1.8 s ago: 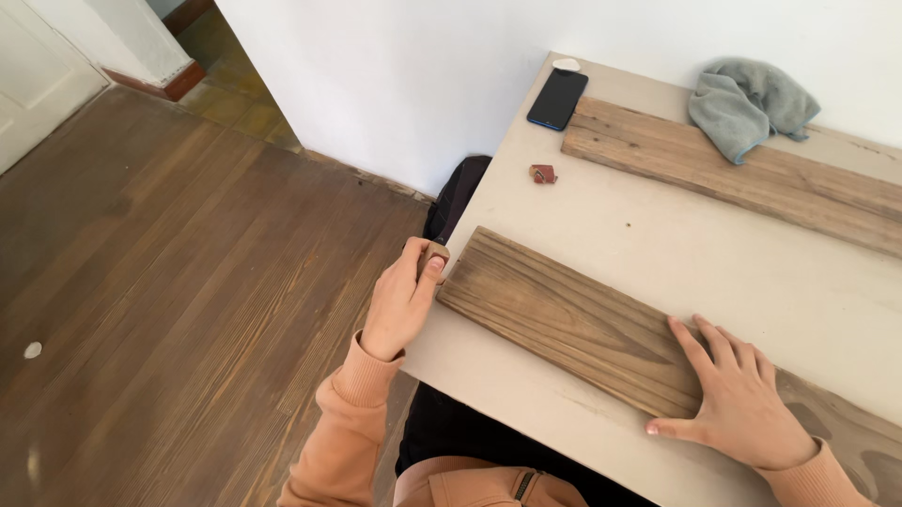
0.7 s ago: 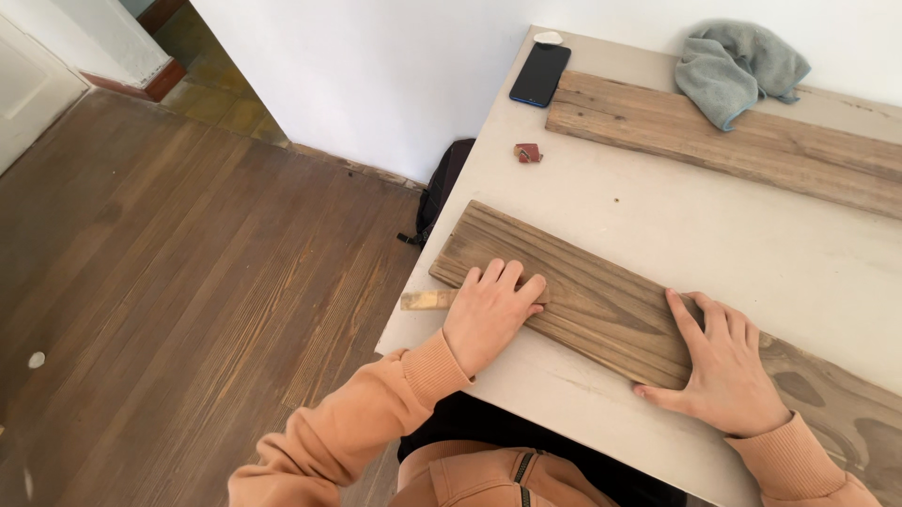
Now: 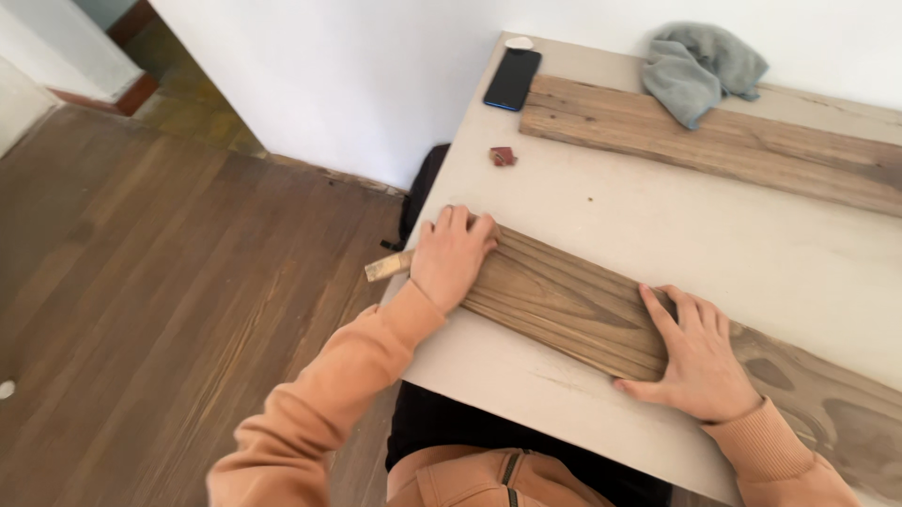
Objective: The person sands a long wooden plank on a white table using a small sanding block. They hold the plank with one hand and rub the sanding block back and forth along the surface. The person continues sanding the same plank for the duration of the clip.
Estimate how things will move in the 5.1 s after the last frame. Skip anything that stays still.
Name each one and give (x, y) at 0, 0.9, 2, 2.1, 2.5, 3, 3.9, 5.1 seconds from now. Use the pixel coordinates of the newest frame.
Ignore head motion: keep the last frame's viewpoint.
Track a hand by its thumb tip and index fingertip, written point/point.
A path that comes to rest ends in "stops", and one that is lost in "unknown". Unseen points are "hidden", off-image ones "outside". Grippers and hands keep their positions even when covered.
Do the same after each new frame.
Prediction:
long dark-grained wooden plank: (662, 342) (700, 355) (633, 370) (632, 382) (635, 371) (644, 345) (643, 355) (636, 343)
wooden sanding block with red sandpaper: (426, 256) (413, 278) (409, 323) (400, 342) (409, 323) (412, 312) (464, 327) (520, 263)
left hand: (493, 240)/(480, 229) (485, 270)/(476, 256) (403, 266)/(433, 262) (399, 273)/(434, 256) (406, 286)/(425, 285) (412, 268)/(419, 291) (464, 279)/(496, 259) (469, 314)/(430, 264)
right hand: (616, 383)/(644, 284) (608, 390)/(623, 288) (684, 389)/(680, 387) (679, 407)/(672, 414) (648, 415)/(656, 420) (647, 405)/(638, 374) (587, 365)/(563, 340) (483, 267)/(470, 243)

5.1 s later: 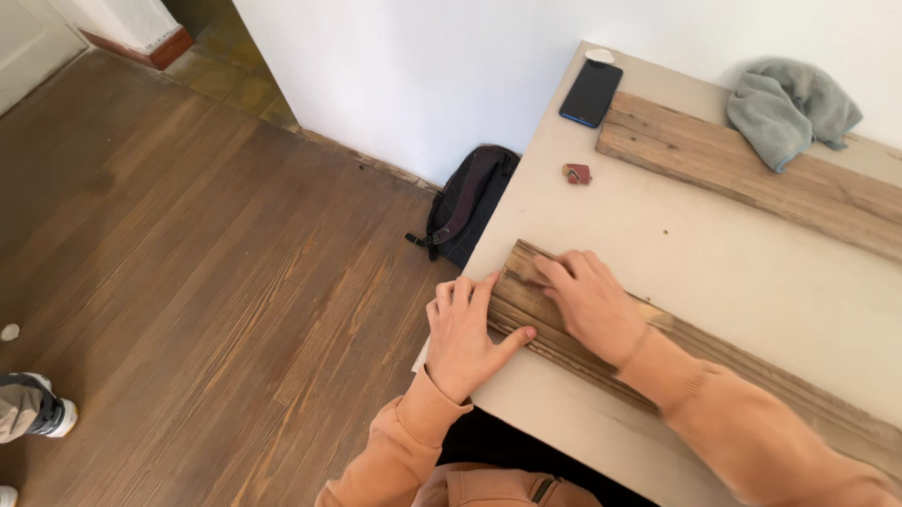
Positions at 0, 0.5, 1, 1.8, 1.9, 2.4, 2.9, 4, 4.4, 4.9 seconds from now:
long dark-grained wooden plank: (712, 392) (703, 382) (692, 388) (691, 384) (692, 381) (689, 380) (696, 381) (704, 390) stops
wooden sanding block with red sandpaper: (589, 289) (590, 264) (590, 280) (558, 274) (561, 282) (585, 273) (554, 282) (538, 260) (570, 291) (575, 297)
left hand: (538, 337)/(496, 278) (537, 342)/(495, 281) (566, 472)/(565, 349) (509, 417)/(555, 349) (509, 413)/(555, 347) (507, 416)/(555, 344) (512, 408)/(555, 346) stops
right hand: (548, 287)/(538, 260) (540, 281)/(526, 260) (539, 272)/(531, 248) (515, 276)/(502, 255) (515, 284)/(500, 265) (528, 271)/(516, 250) (523, 266)/(510, 245) (510, 248)/(500, 231) (534, 281)/(523, 258) (542, 282)/(532, 259)

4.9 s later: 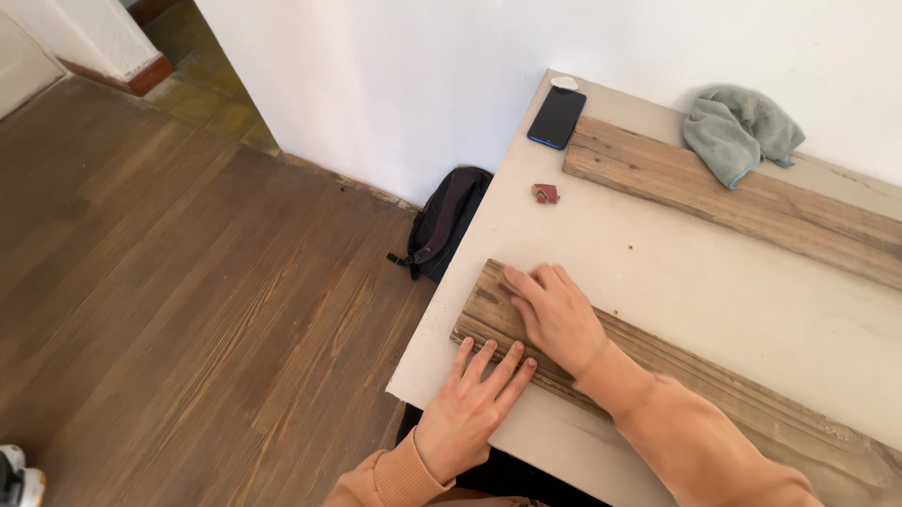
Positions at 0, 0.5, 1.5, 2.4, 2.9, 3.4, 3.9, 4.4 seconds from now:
wooden sanding block with red sandpaper: (548, 308) (562, 320) (546, 312) (521, 281) (521, 279) (536, 294) (523, 318) (539, 360)
left hand: (489, 420)/(530, 362) (488, 422)/(530, 362) (494, 423)/(535, 360) (490, 429)/(536, 366) (489, 426)/(534, 366) (485, 422)/(526, 372) (489, 425)/(522, 375) (489, 439)/(494, 387)
right hand: (516, 295)/(505, 273) (528, 307)/(516, 282) (512, 295)/(505, 273) (493, 271)/(486, 251) (491, 267)/(483, 248) (493, 287)/(477, 269) (485, 321)/(461, 316) (508, 354)/(486, 336)

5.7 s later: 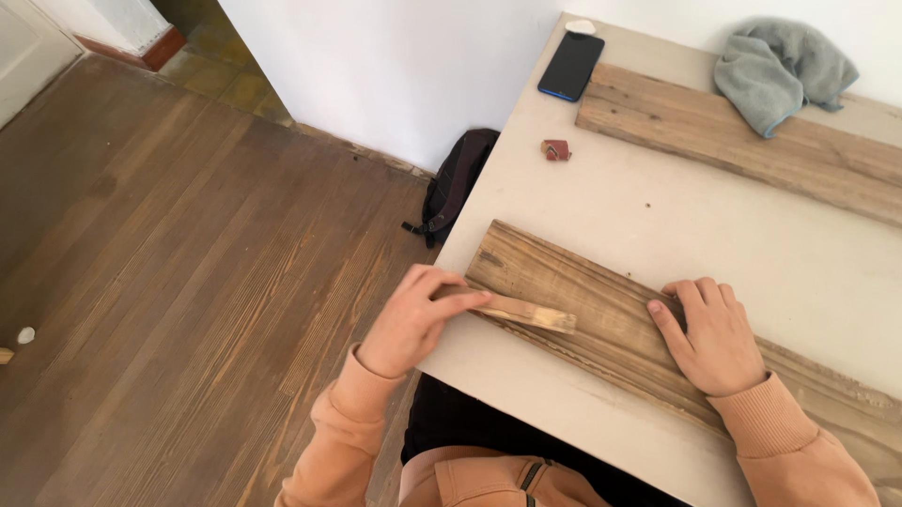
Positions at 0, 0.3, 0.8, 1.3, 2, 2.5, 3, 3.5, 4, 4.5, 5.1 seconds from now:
long dark-grained wooden plank: (686, 362) (681, 361) (684, 359) (685, 358) (709, 366) (718, 365) (718, 372) (702, 359) stops
wooden sanding block with red sandpaper: (505, 308) (572, 361) (529, 326) (516, 318) (561, 336) (521, 300) (558, 339) (571, 350) (537, 326) (526, 315) (596, 363)
left hand: (467, 311)/(497, 303) (499, 326)/(546, 319) (481, 315)/(515, 304) (455, 313)/(501, 298) (502, 316)/(535, 310) (486, 301)/(509, 291) (499, 317)/(532, 310) (492, 328)/(539, 322) (481, 312)/(516, 305) (478, 311)/(511, 298) (522, 334)/(559, 327)
right hand: (658, 307)/(668, 295) (659, 306)/(668, 294) (659, 307)/(668, 293) (657, 307)/(666, 296) (639, 316)/(663, 292) (653, 308)/(658, 297) (655, 306)/(659, 299) (664, 302)/(658, 297) stops

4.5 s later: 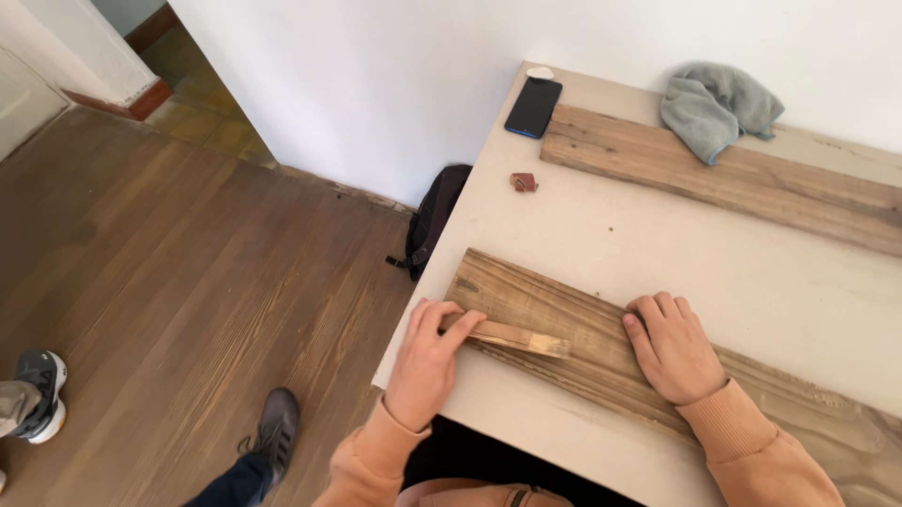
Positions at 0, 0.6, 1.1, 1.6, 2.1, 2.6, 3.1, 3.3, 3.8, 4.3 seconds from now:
long dark-grained wooden plank: (669, 377) (671, 375) (687, 382) (690, 379) (694, 381) (691, 378) (688, 378) (688, 378) (677, 374) (678, 383)
wooden sanding block with red sandpaper: (502, 335) (568, 377) (569, 382) (552, 368) (508, 337) (508, 331) (611, 378) (618, 373) (634, 384) (691, 397)
left hand: (456, 334)/(487, 319) (498, 353)/(532, 344) (496, 364)/(538, 351) (480, 359)/(523, 344) (454, 336)/(493, 322) (464, 340)/(500, 325) (550, 369)/(558, 345) (515, 360)/(528, 316) (524, 333)/(524, 261) (526, 329)/(521, 263)
right hand: (630, 317)/(630, 318) (629, 313)/(629, 318) (632, 315)/(628, 317) (637, 314)/(628, 315) (636, 314)/(628, 313) (636, 314)/(626, 311) (553, 388)/(560, 335) (571, 370)/(561, 344) (572, 373)/(561, 349) (611, 373)/(603, 345)

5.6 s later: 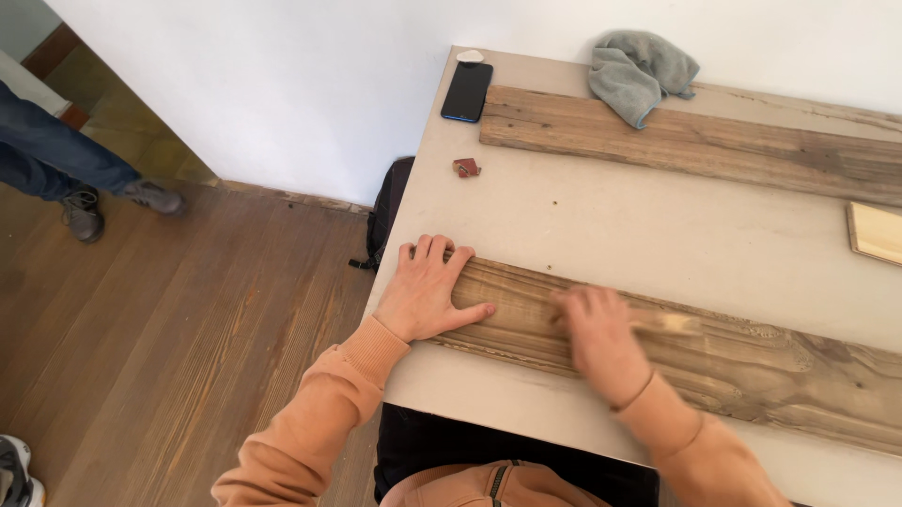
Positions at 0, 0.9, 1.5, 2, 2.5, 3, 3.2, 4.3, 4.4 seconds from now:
long dark-grained wooden plank: (644, 346) (641, 340) (641, 341) (642, 343) (641, 344) (645, 345) (643, 346) (663, 347) (663, 348)
wooden sanding block with red sandpaper: (627, 318) (611, 336) (625, 357) (609, 334) (577, 311) (564, 289) (611, 332) (601, 309) (626, 341)
left hand: (491, 311)/(469, 258) (472, 288)/(467, 257) stops
right hand: (558, 320)/(553, 303) (549, 318)/(551, 294) (573, 335)/(566, 306) (562, 315)/(551, 293) (532, 297)/(523, 272) (522, 275)/(514, 250) (563, 310)/(552, 285) (561, 287)/(553, 262) (582, 315)/(575, 289)

